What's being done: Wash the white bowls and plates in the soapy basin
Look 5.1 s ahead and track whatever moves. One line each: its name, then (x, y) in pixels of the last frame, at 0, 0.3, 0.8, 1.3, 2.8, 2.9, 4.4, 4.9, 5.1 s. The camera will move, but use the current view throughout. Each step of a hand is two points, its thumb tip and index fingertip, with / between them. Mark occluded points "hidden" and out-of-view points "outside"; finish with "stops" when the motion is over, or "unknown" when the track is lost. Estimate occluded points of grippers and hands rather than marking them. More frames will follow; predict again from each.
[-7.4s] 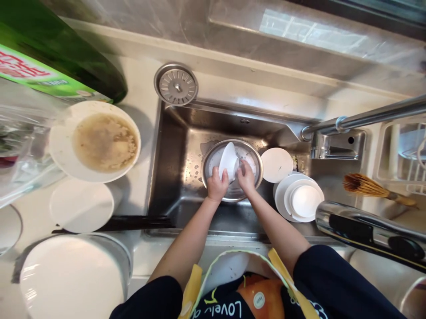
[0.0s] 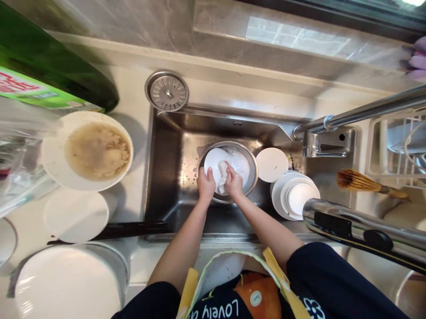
large white bowl: (218, 169) (218, 170) (217, 171) (219, 163) (225, 165) (228, 164) (229, 164) (219, 174) (218, 171)
white dishcloth: (223, 175) (237, 176) (234, 168) (225, 159) (228, 171) (220, 173) (242, 174) (236, 162) (233, 156)
left hand: (210, 169)/(210, 173) (210, 168)/(210, 170) (213, 168)/(211, 170) (218, 171)/(215, 170) (225, 175)/(224, 171) (226, 177)/(226, 175) (226, 177)/(224, 172) (218, 176)/(214, 173) (218, 173)/(214, 174)
right hand: (228, 170)/(224, 161) (244, 170)/(242, 168) (236, 169)/(235, 162) (224, 157)/(222, 151) (233, 178)/(228, 166) (221, 180)/(216, 165) (243, 160)/(239, 164) (232, 148)/(230, 154) (233, 152)/(231, 149)

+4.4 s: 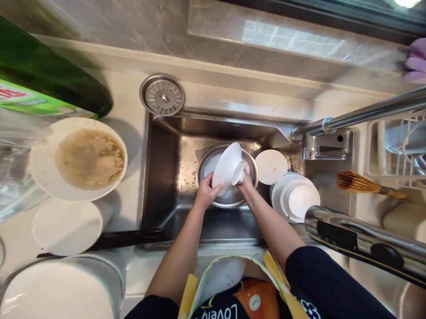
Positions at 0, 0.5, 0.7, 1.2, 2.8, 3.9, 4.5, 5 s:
large white bowl: (228, 167) (218, 178) (217, 175) (215, 172) (217, 170) (227, 171) (219, 168) (219, 167)
white dishcloth: (241, 177) (235, 165) (231, 158) (232, 168) hidden (255, 169) (238, 158) (220, 178)
left hand: (225, 181)/(223, 175) (217, 180)/(213, 176) (216, 176)/(212, 178) (214, 174)/(212, 178) (210, 173)/(210, 174) (219, 185)/(225, 178) (218, 181)/(212, 168) (221, 183)/(216, 170)
right hand: (242, 163)/(238, 167) (231, 151)/(229, 156) (231, 155)/(230, 152) (236, 173)/(233, 165) unknown

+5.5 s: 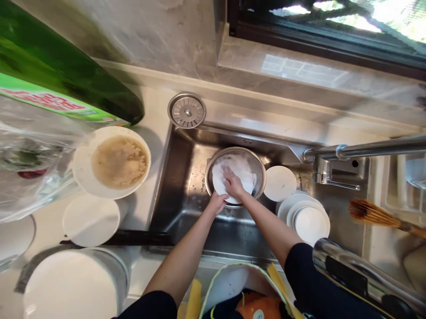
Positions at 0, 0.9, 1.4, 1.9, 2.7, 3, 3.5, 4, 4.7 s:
large white bowl: (230, 180) (229, 179) (230, 180) (229, 182) (231, 219) (161, 262) (93, 272) (88, 283) (68, 309)
white dishcloth: (227, 168) (245, 183) (217, 183) (247, 189) hidden hidden hidden hidden hidden
left hand: (230, 197)/(227, 182) (228, 195)/(225, 181) (230, 195)/(227, 182) (227, 203)/(222, 176) (220, 271)/(204, 237) unknown
right hand: (229, 181)/(222, 173) (241, 190)/(237, 183) (225, 185)/(215, 177) (245, 194)/(243, 186) (261, 242)/(261, 225) (202, 292)/(205, 263) (112, 302)/(125, 285) (156, 274)/(167, 275) (328, 230)/(324, 219)

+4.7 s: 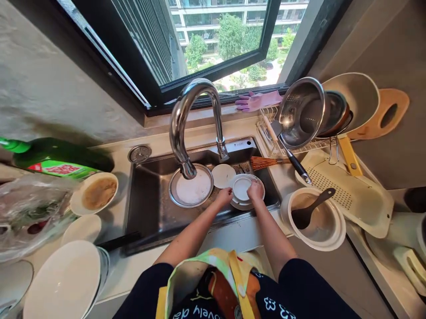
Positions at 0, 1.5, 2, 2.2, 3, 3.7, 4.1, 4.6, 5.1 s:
small white bowl: (242, 189) (219, 203) (189, 191) (182, 190) (189, 188) (194, 194) (192, 193) (191, 190) (192, 185)
left hand: (232, 196)/(235, 193) (205, 215)/(211, 210) (183, 197)/(179, 195) (185, 192)/(177, 188) (188, 184)/(187, 183) (186, 185)/(188, 186) (183, 183)/(189, 187) (188, 188)/(188, 185) (188, 184)/(188, 181)
right hand: (254, 186)/(252, 182) (230, 200)/(227, 202) unknown

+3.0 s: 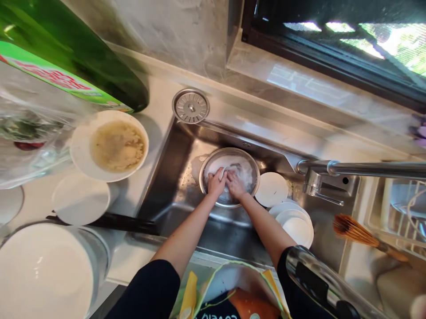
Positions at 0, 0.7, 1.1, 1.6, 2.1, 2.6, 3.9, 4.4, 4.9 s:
small white bowl: (222, 175) (226, 190) (225, 187) (224, 178) (229, 174) (227, 176) (225, 176) (228, 178) (228, 178)
white dishcloth: (230, 174) (230, 183) (229, 183) (228, 183) (234, 177) (239, 171) (225, 186) (238, 172) hidden
right hand: (226, 182)/(221, 175) (230, 193)/(223, 190) (229, 190)/(222, 184) (227, 186)/(224, 187) unknown

